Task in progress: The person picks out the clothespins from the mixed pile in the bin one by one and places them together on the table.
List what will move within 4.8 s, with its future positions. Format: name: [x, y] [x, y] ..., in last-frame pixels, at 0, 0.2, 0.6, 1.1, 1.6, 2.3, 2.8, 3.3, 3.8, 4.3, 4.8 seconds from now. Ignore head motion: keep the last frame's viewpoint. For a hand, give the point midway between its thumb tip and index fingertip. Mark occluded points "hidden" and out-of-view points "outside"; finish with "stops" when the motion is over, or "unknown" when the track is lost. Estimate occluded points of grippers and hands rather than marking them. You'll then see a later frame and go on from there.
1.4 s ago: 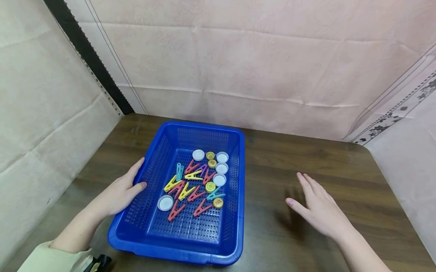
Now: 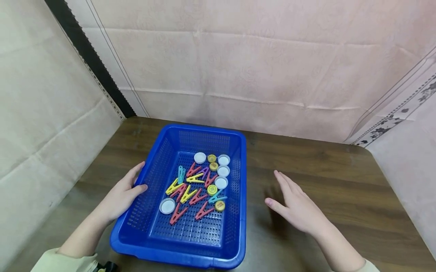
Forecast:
right hand: [269, 184] [267, 185] [258, 184] [248, 187] [233, 193] [214, 196] [208, 198] [198, 214] [195, 218] stops

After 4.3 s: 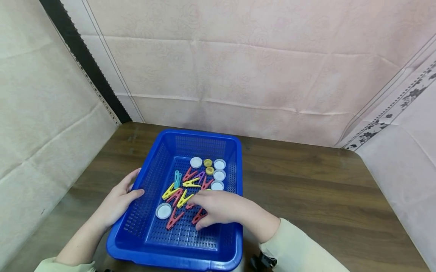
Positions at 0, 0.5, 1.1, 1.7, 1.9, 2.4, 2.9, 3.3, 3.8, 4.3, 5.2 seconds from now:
red clothespin: [198, 217] [198, 217] [198, 217] [199, 218] [196, 220] [191, 218] [188, 210] [205, 193] [234, 177] [254, 167] [261, 169]
right hand: [190, 216] [190, 219] [194, 221] [198, 221] [197, 222] [191, 222] [185, 214] [203, 197] [229, 181] [248, 169] [258, 169]

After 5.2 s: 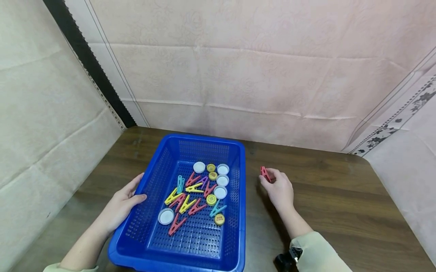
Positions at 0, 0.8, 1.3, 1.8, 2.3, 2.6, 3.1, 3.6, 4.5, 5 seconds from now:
right hand: [261, 174] [260, 178] [259, 178] [262, 175] [265, 168] [258, 161] [242, 156] [226, 161] [204, 188] [203, 202]

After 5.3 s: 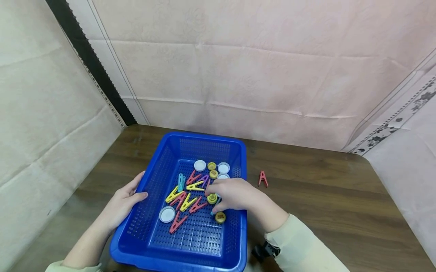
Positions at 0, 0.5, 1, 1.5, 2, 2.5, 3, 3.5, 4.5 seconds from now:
light blue clothespin: [216, 207] [216, 207] [216, 207] [208, 212] [202, 216] [203, 216] [203, 218] [199, 219] [191, 196]
right hand: [207, 205] [208, 209] [207, 213] [203, 217] [199, 219] [204, 219] [205, 221] [200, 222] [188, 200]

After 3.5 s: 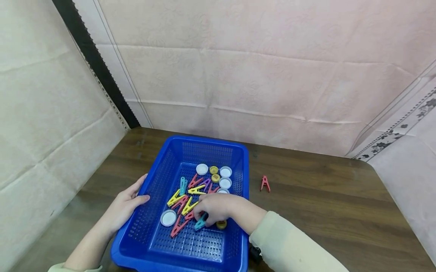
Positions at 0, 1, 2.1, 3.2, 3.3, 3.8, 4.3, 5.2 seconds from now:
light blue clothespin: [200, 223] [193, 200] [235, 161] [280, 168] [282, 169] [286, 178] [283, 184] [282, 184]
right hand: [201, 226] [189, 203] [233, 162] [277, 169] [279, 171] [284, 179] [280, 184] [281, 181]

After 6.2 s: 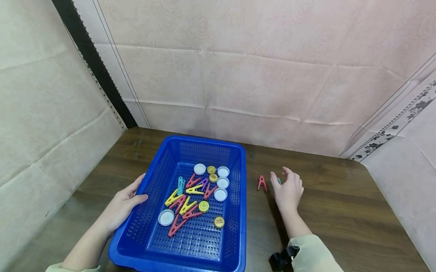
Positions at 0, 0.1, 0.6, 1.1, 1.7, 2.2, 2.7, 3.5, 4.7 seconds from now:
right hand: [276, 171] [275, 169] [261, 157] [230, 162] [203, 188] [191, 200] [184, 198] [175, 218] [178, 227]

